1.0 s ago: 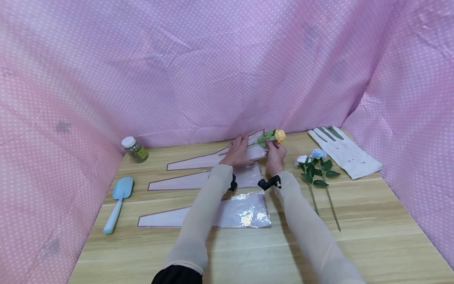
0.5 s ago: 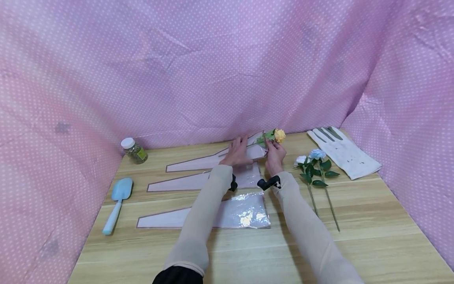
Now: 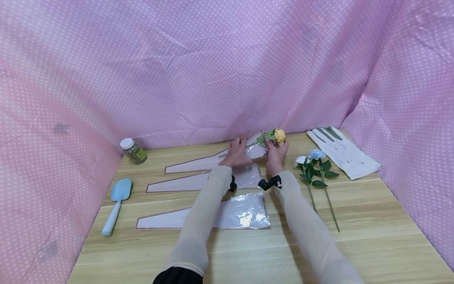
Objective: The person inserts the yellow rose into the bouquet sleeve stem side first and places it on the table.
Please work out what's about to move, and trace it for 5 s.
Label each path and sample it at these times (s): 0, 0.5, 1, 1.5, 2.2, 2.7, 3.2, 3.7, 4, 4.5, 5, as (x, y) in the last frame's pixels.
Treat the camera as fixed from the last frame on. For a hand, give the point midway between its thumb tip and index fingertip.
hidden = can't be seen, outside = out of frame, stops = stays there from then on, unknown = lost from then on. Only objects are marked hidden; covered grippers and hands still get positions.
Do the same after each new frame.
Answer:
yellow rose: (265, 140) (260, 141) (257, 142) (255, 141) (254, 142) stops

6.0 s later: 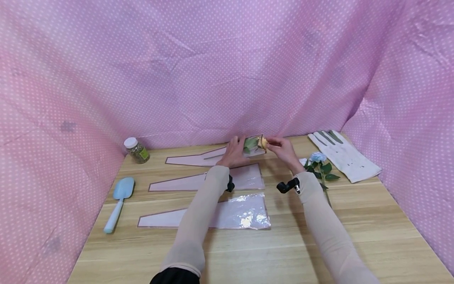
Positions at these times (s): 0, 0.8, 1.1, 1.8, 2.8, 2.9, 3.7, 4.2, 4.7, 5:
yellow rose: (250, 145) (248, 146) (248, 147) (246, 148) (242, 148) (241, 148) (233, 148) stops
left hand: (247, 148) (247, 147) (247, 148) (246, 147) (243, 149) (242, 149) (234, 153) (230, 172) (235, 184) (237, 186)
right hand: (266, 141) (266, 139) (267, 138) (263, 140) (258, 151) (259, 150) (265, 157) (263, 170) (261, 177) (260, 178)

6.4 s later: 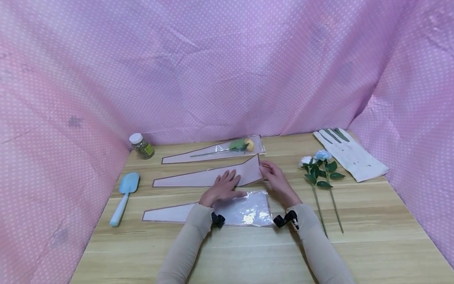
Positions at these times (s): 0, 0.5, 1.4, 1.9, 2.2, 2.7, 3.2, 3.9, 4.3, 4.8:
left hand: (241, 185) (246, 171) (250, 174) (245, 180) (248, 180) (250, 180) stops
right hand: (260, 165) (256, 162) (254, 164) (253, 166) (251, 169) (251, 170) (251, 170) (252, 172) (253, 171) (252, 167)

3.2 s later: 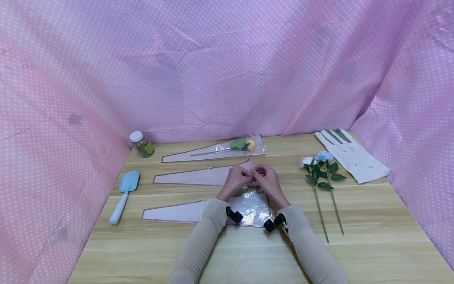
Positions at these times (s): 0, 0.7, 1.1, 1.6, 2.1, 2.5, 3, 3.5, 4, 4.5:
right hand: (251, 170) (253, 172) (254, 171) (253, 167) (255, 165) (255, 165) (256, 164) (254, 163) (253, 161) (257, 163)

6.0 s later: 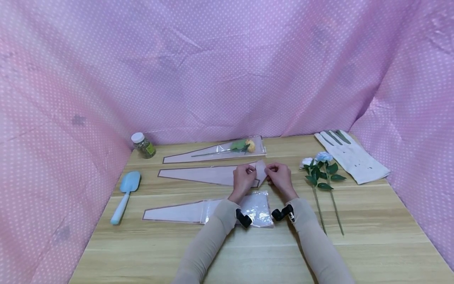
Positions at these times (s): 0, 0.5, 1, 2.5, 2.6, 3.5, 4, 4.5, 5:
white rose: (312, 181) (312, 181) (312, 181) (312, 181) (313, 183) (313, 182) (313, 181) (315, 176) (321, 176)
right hand: (265, 171) (264, 171) (272, 167) (316, 194) (317, 196) (318, 200) (318, 197) (317, 194) (317, 191)

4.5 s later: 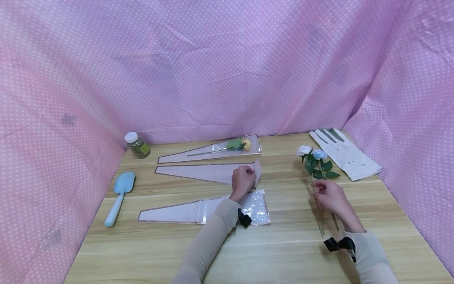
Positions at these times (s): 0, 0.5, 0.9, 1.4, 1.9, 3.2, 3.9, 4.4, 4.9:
white rose: (311, 174) (317, 174) (322, 174) (331, 176) (339, 178) (324, 163) (303, 153) (304, 155) (305, 158)
right hand: (313, 191) (313, 188) (315, 186) (317, 184) (322, 182) (307, 165) (285, 157) (287, 159) (288, 162)

